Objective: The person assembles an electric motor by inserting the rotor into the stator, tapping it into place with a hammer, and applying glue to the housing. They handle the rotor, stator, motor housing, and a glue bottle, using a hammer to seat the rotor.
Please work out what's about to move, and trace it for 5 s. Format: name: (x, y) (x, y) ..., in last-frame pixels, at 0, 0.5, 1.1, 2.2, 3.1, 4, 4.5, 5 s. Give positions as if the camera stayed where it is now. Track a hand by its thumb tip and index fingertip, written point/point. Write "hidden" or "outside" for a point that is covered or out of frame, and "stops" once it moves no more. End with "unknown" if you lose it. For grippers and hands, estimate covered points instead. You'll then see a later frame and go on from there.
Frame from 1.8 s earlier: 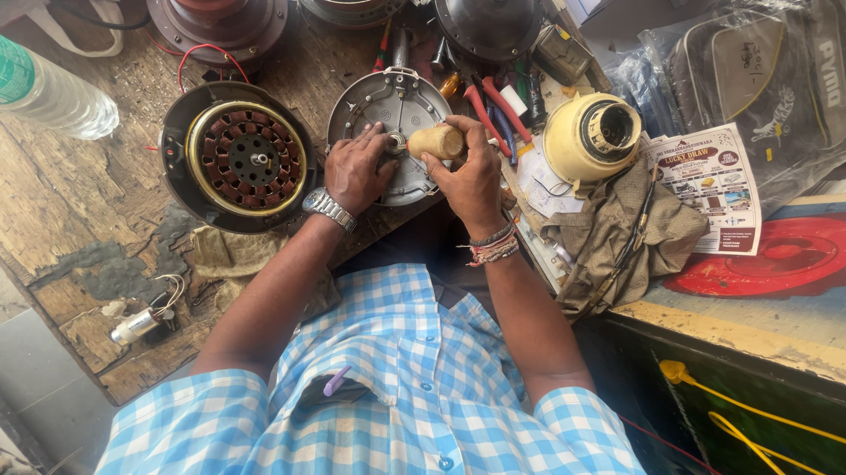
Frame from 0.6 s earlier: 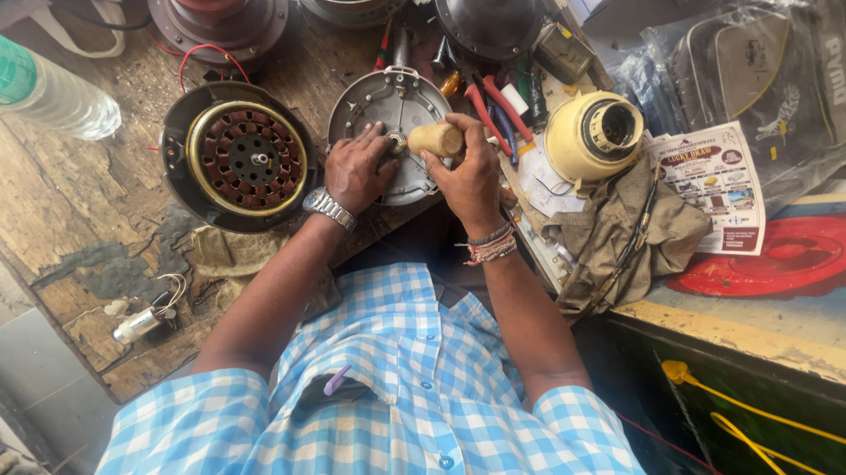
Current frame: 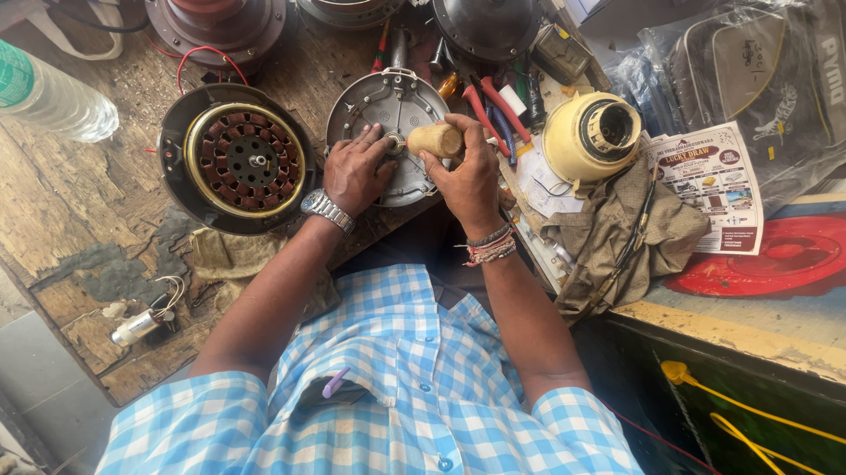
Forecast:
beige glue bottle with red nozzle: (434, 141) (433, 142) (457, 138) (438, 145) stops
right hand: (422, 153)/(448, 117) (421, 154)/(447, 118) (444, 143)/(480, 113) (423, 155)/(455, 124) stops

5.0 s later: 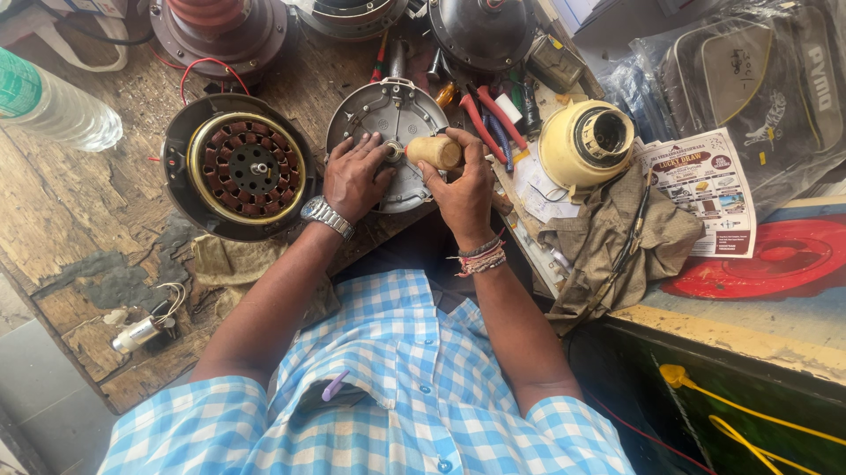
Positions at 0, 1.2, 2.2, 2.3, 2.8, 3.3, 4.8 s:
beige glue bottle with red nozzle: (432, 153) (471, 177) (515, 73) (514, 76) (508, 82) stops
small khaki rag: (245, 269) (245, 269) (245, 269) (262, 279) (279, 267) (429, 218) (538, 225)
left hand: (394, 170)/(390, 146) (397, 190)/(379, 167) (319, 266)/(307, 238) (307, 275)/(294, 242) (301, 286)/(283, 249) (422, 269)/(450, 222) (394, 262)/(418, 238)
right hand: (420, 164)/(449, 132) (487, 185)/(494, 169) (499, 79)/(538, 34) (500, 83)/(542, 35) (382, 265)/(385, 233) (447, 212)/(448, 193) (522, 239)/(536, 221)

